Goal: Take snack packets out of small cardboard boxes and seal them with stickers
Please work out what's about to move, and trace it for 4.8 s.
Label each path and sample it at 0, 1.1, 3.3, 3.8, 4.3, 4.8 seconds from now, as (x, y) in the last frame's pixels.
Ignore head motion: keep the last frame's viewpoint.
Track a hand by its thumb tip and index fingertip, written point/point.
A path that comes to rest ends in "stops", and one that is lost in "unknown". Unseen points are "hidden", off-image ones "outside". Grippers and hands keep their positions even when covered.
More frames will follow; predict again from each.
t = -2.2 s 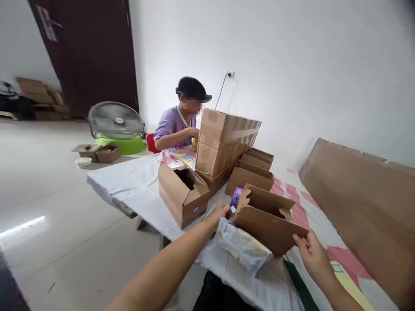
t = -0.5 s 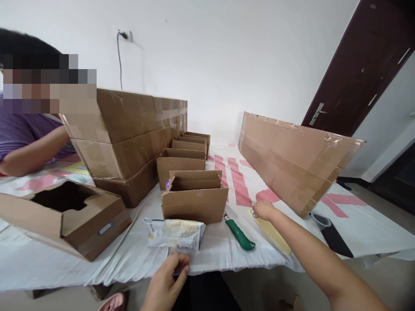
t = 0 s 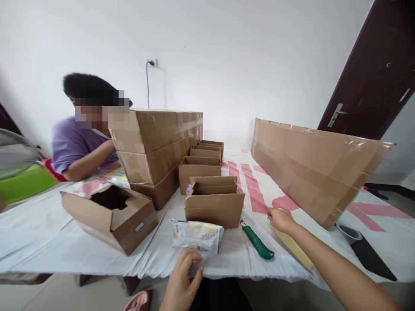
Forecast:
white snack packet: (196, 236) (199, 218) (187, 198) stops
small cardboard box with flaps: (113, 218) (113, 218) (199, 237) (208, 234) (209, 232) (211, 236)
left hand: (200, 263)/(200, 261) (187, 229)/(180, 209) outside outside/(177, 305) (174, 252)/(164, 232) (170, 205)/(183, 220)

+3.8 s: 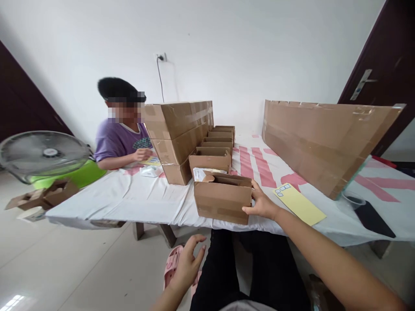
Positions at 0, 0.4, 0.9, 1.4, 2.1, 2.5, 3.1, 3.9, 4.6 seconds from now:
green utility knife: (259, 200) (259, 200) (259, 200) (259, 200) (259, 200) (244, 191) (220, 176) hidden hidden
left hand: (204, 244)/(205, 240) (200, 206)/(191, 194) (194, 172)/(204, 185) (203, 190)/(201, 179) (208, 184)/(211, 186) (204, 188)/(209, 186) (203, 186)/(207, 179) (202, 186)/(207, 182) (200, 185)/(207, 183)

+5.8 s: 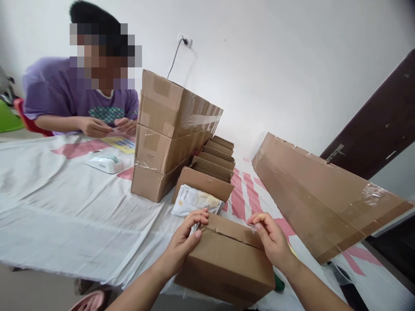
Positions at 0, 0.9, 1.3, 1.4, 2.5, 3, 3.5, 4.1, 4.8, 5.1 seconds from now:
small cardboard box with flaps: (227, 261) (234, 266) (237, 279) (239, 277) (248, 267) (219, 238) (216, 240) (216, 240) (213, 234) (182, 211)
red snack packet: hidden hidden (232, 286) (232, 286) (228, 272) (218, 222) (226, 197) (247, 164) (201, 228) (178, 260)
left hand: (200, 228)/(207, 225) (194, 270)/(202, 273) (224, 304)/outside (221, 299)/outside (211, 279)/(206, 289) (164, 243)/(181, 233) (192, 217)/(190, 171) (241, 171)/(231, 156) (166, 242)/(182, 205) (154, 219)/(156, 203)
right hand: (258, 221)/(254, 224) (289, 295)/(283, 282) outside/(253, 278) outside/(256, 283) (251, 267)/(248, 269) (240, 202)/(250, 212) (257, 176)/(256, 189) (258, 180)/(247, 168) unknown

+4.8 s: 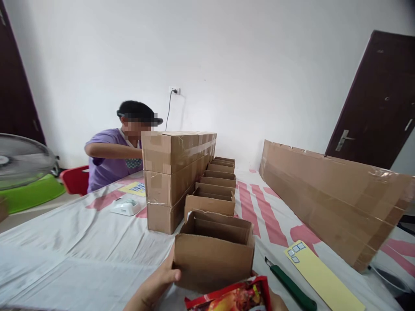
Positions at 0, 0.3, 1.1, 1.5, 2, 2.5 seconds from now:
small cardboard box with flaps: (214, 253) (186, 236) (199, 233) stops
red snack packet: (205, 250) (191, 286) (192, 286) (207, 278) stops
left hand: (176, 268)/(191, 231) (166, 249)/(169, 234) unknown

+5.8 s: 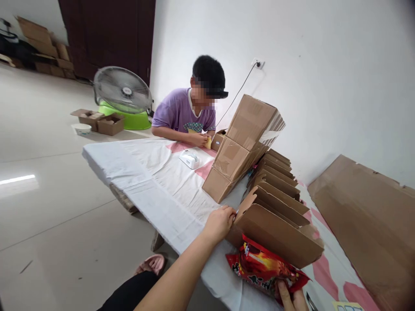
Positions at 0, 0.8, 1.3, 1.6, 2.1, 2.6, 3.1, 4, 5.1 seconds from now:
red snack packet: hidden (261, 261) (258, 249) (260, 255) (255, 249) stops
left hand: (232, 215)/(237, 217) (246, 254)/(250, 261) (246, 234)/(249, 240) (248, 238)/(251, 244) (287, 305)/outside (275, 285)/(284, 290) outside outside outside

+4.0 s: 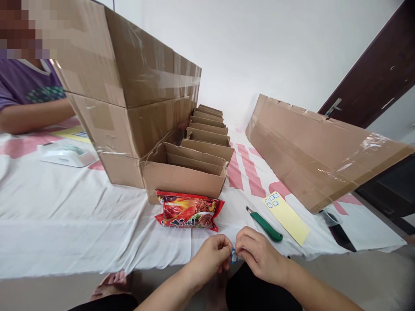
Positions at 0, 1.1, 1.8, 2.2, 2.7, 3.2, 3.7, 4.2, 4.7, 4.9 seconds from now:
blue-edged white label sticker: (234, 255) (239, 252) (232, 246) (233, 248) (233, 244) (237, 251) (235, 258) (235, 255) (230, 248) (236, 250)
left hand: (232, 251)/(232, 253) (245, 249)/(236, 237) (232, 242)/(226, 232) (233, 246)/(228, 234) (236, 244)/(229, 233) (235, 245)/(228, 233) (235, 250)/(226, 239) (236, 250)/(225, 241) (233, 237)/(221, 236) (237, 241)/(224, 237)
right hand: (241, 250)/(236, 256) (246, 248)/(243, 252) (263, 223)/(264, 225) (270, 205)/(271, 204) (264, 210)/(264, 210) (238, 254)/(242, 243) (240, 258)/(238, 256) (242, 256)/(239, 259) (257, 237)/(260, 238) (254, 244)/(253, 243)

